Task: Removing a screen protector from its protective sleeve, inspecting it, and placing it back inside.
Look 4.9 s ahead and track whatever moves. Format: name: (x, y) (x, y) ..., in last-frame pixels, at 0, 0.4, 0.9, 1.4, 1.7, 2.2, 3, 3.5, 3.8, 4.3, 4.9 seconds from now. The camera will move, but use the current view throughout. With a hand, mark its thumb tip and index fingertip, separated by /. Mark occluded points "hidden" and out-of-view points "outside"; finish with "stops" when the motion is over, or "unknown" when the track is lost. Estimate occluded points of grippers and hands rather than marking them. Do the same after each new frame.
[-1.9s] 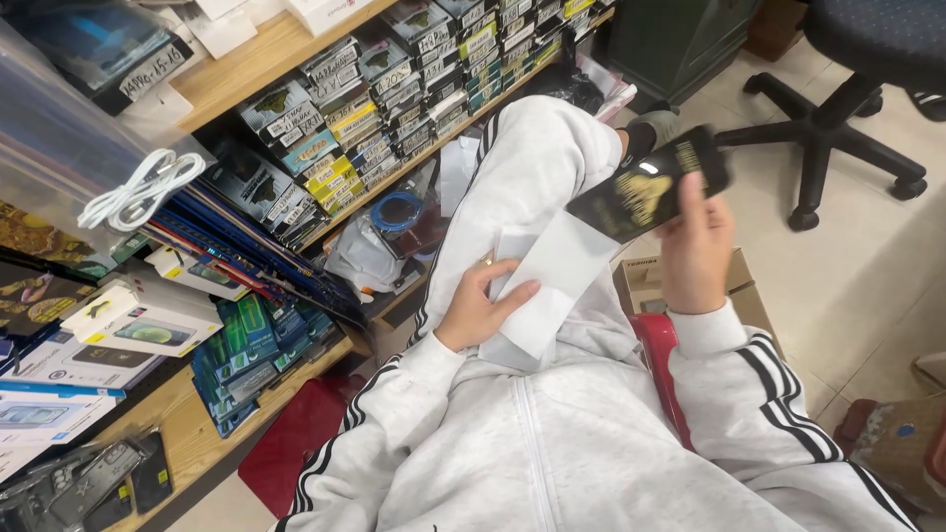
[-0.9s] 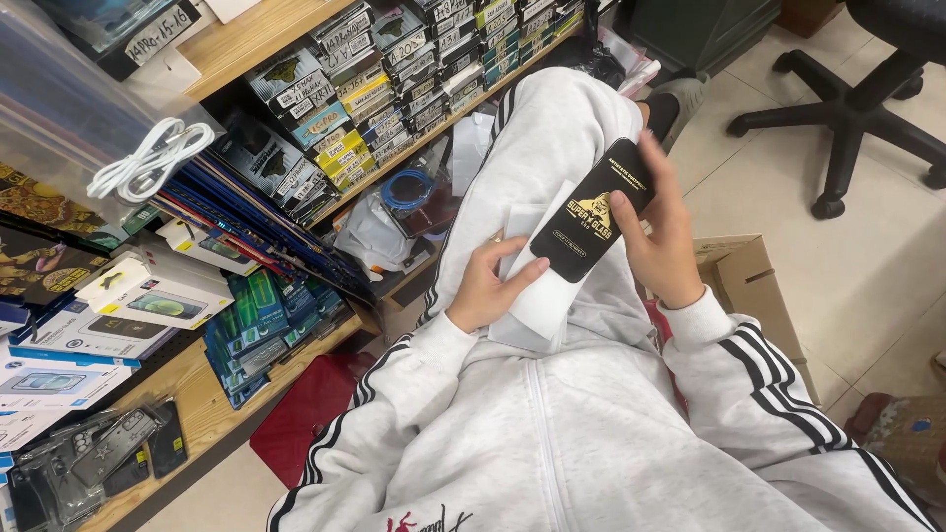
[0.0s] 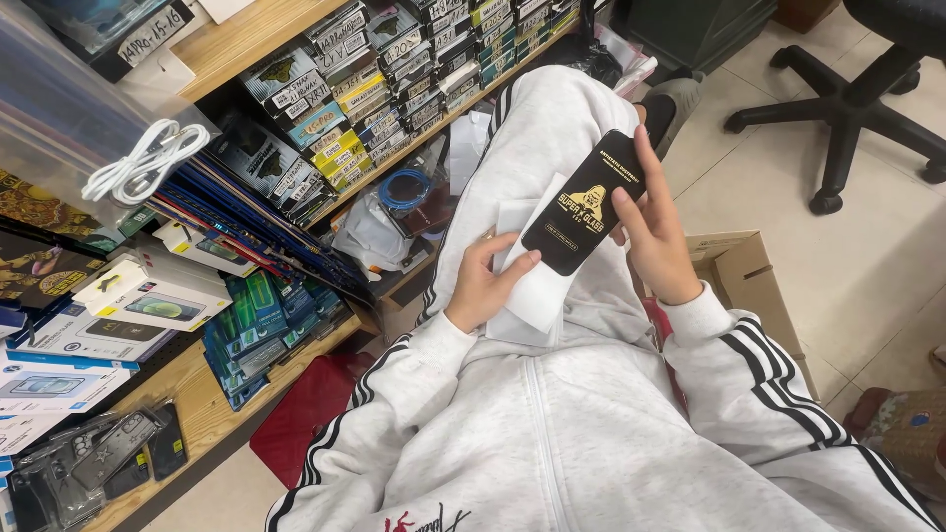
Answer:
black screen protector with gold print: (585, 202) (578, 190) (575, 194) (568, 182) (576, 192) (572, 182) (579, 196) stops
white translucent sleeve: (550, 269) (542, 259) (542, 260) (540, 251) (542, 260) (540, 252) (543, 261) stops
left hand: (546, 254)/(543, 243) (532, 247)/(534, 235) (535, 246)/(534, 237) (528, 241)/(526, 232) (535, 246)/(533, 239) (528, 241)/(526, 232) (540, 247)/(537, 237) stops
right hand: (624, 191)/(641, 130) (555, 283)/(524, 245) (614, 208)/(624, 149) (576, 257)/(547, 230) (610, 211)/(629, 139) (576, 292)/(539, 255) (589, 240)/(606, 152) (568, 259)/(552, 201) (602, 209)/(639, 127) (548, 294)/(512, 243) (567, 247)/(565, 172)

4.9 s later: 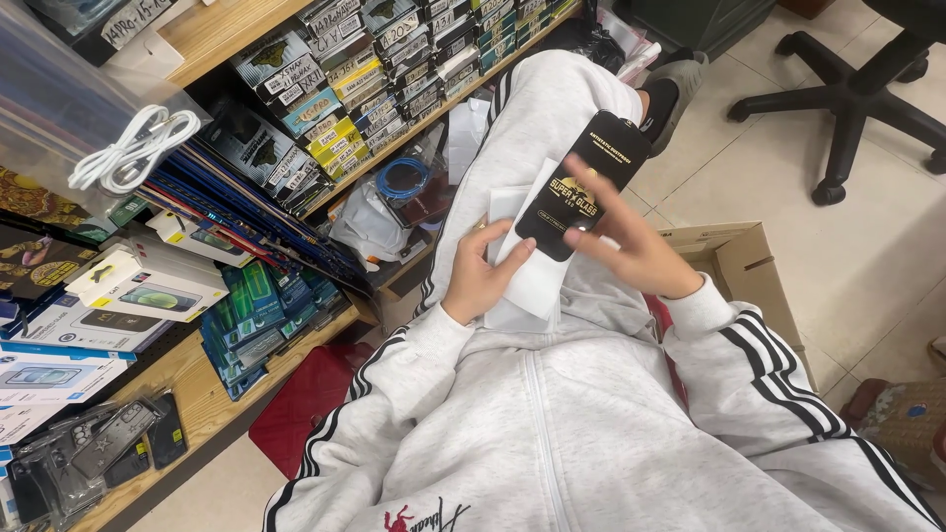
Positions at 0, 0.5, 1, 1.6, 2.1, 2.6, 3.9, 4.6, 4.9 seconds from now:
right hand: (568, 238)/(567, 160) (564, 246)/(540, 204) (599, 204)/(609, 135) (579, 228)/(565, 182) (587, 239)/(572, 176) (582, 268)/(552, 236) (594, 296)/(552, 260) (569, 264)/(538, 207) (570, 241)/(551, 188)

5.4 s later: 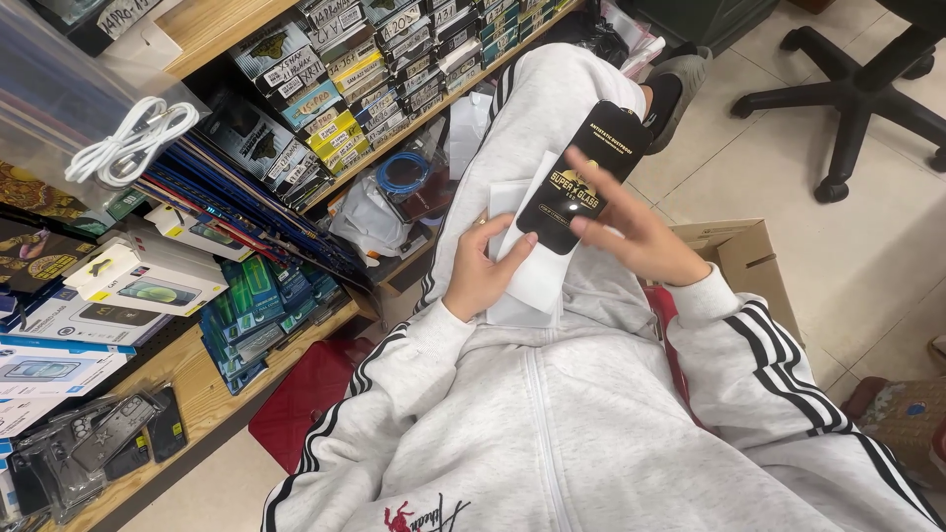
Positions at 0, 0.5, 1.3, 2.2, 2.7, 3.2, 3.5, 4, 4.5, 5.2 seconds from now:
right hand: (575, 229)/(570, 153) (557, 246)/(531, 199) (549, 273)/(512, 226) (561, 262)/(531, 202) (609, 200)/(618, 130) (574, 279)/(533, 231) (585, 239)/(557, 188) (594, 244)/(575, 170) (593, 296)/(548, 257) (608, 247)/(586, 163)

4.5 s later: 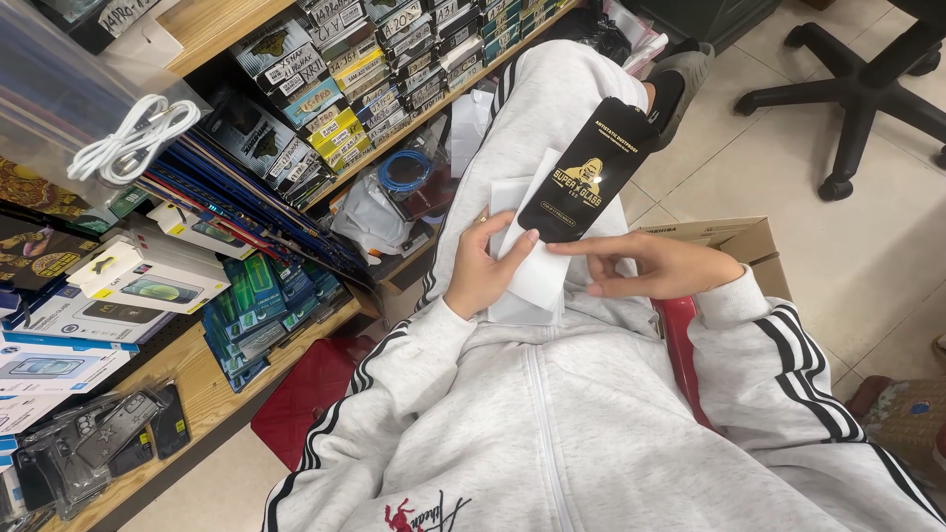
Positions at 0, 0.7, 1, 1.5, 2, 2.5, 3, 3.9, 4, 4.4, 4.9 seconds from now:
black screen protector with gold print: (587, 171) (584, 174) (588, 178) (584, 174) (583, 174) (587, 173) (591, 175) (556, 210) (560, 206) (641, 133) (626, 134)
white translucent sleeve: (547, 244) (546, 246) (548, 249) (546, 246) (547, 246) (545, 247) (548, 248) (535, 284) (537, 280) (540, 266) (545, 265)
stack of sleeved screen protectors: (511, 253) (510, 252) (511, 253) (510, 252) (511, 252) (511, 251) (512, 252) (503, 238) (502, 234) (501, 247) (508, 248)
left hand: (540, 231)/(539, 222) (542, 232)/(539, 221) (540, 233)/(537, 223) (543, 233)/(540, 223) (543, 233)/(540, 222) (539, 233)/(539, 221) (538, 232)/(542, 227) (524, 217)/(540, 223) (523, 215)/(541, 223) (526, 228)/(531, 235) (537, 224)/(538, 234)
right hand: (596, 293)/(550, 253) (611, 244)/(589, 159) (602, 290)/(557, 244) (618, 202)/(629, 121) (569, 251)/(549, 178) (550, 258)/(517, 222) (623, 163)/(681, 87) (553, 226)/(549, 221) (556, 219)/(552, 214) (649, 150)/(647, 136) (636, 161)/(629, 143)

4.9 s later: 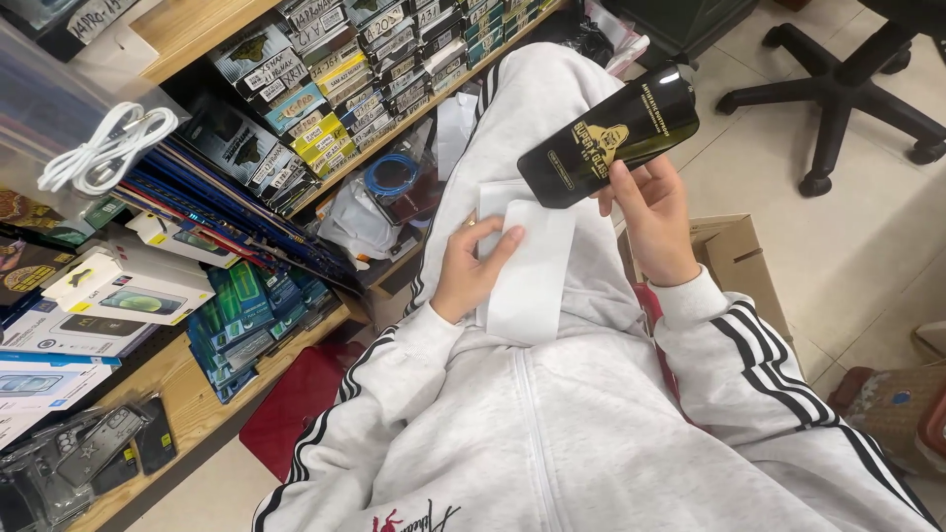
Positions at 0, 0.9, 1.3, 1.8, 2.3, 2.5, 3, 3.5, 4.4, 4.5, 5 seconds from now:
black screen protector with gold print: (609, 139) (560, 198) (542, 231) (566, 202) (555, 239) (631, 199) (736, 287) (702, 339) hidden hidden hidden
white translucent sleeve: (532, 270) (534, 276) (534, 275) (554, 236) (555, 239) (631, 199) (736, 287) (702, 339) hidden hidden hidden
stack of sleeved screen protectors: (495, 254) (497, 252) (494, 252) (505, 258) (503, 252) (514, 252) stops
right hand: (620, 165)/(613, 147) (583, 195)/(600, 128) (561, 223)/(564, 153) (598, 188)/(612, 143) (582, 197)/(586, 174) (681, 149)/(691, 131) (767, 267)/(773, 267) (732, 335)/(738, 330) (679, 329)/(669, 329) (674, 328)/(665, 330) (660, 344)/(653, 346)

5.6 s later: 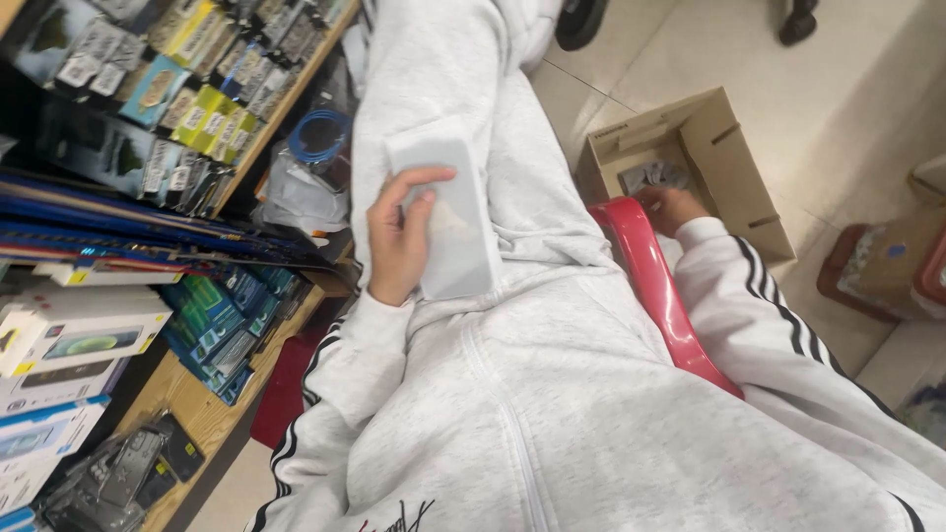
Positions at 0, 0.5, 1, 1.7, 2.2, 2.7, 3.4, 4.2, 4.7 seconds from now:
stack of sleeved screen protectors: (445, 210) (452, 217) (429, 229) (434, 225) (435, 224) (432, 226) (432, 233) (442, 221) (439, 223)
black screen protector with gold print: hidden hidden (479, 181) (482, 198) (514, 119) (573, 62) (491, 119) (489, 111) (493, 112)
white translucent sleeve: (446, 214) (458, 220) (479, 181) (481, 200) (484, 194) (470, 183) (461, 190) (468, 178) (466, 181)
left hand: (427, 183)/(450, 174) (449, 195)/(447, 171) (449, 195)/(427, 143) (466, 208)/(466, 199) (466, 204)/(464, 201) (449, 193)/(468, 186) (440, 191)/(421, 231) (442, 187)/(453, 181) (442, 188)/(454, 183)
right hand: (640, 212)/(633, 203) (532, 98)/(512, 79) (520, 100)/(519, 70) (511, 122)/(505, 126) (539, 75)/(539, 90) (630, 24)/(598, 18) (509, 118)/(510, 39) (541, 99)/(538, 5) (487, 170)/(453, 104)

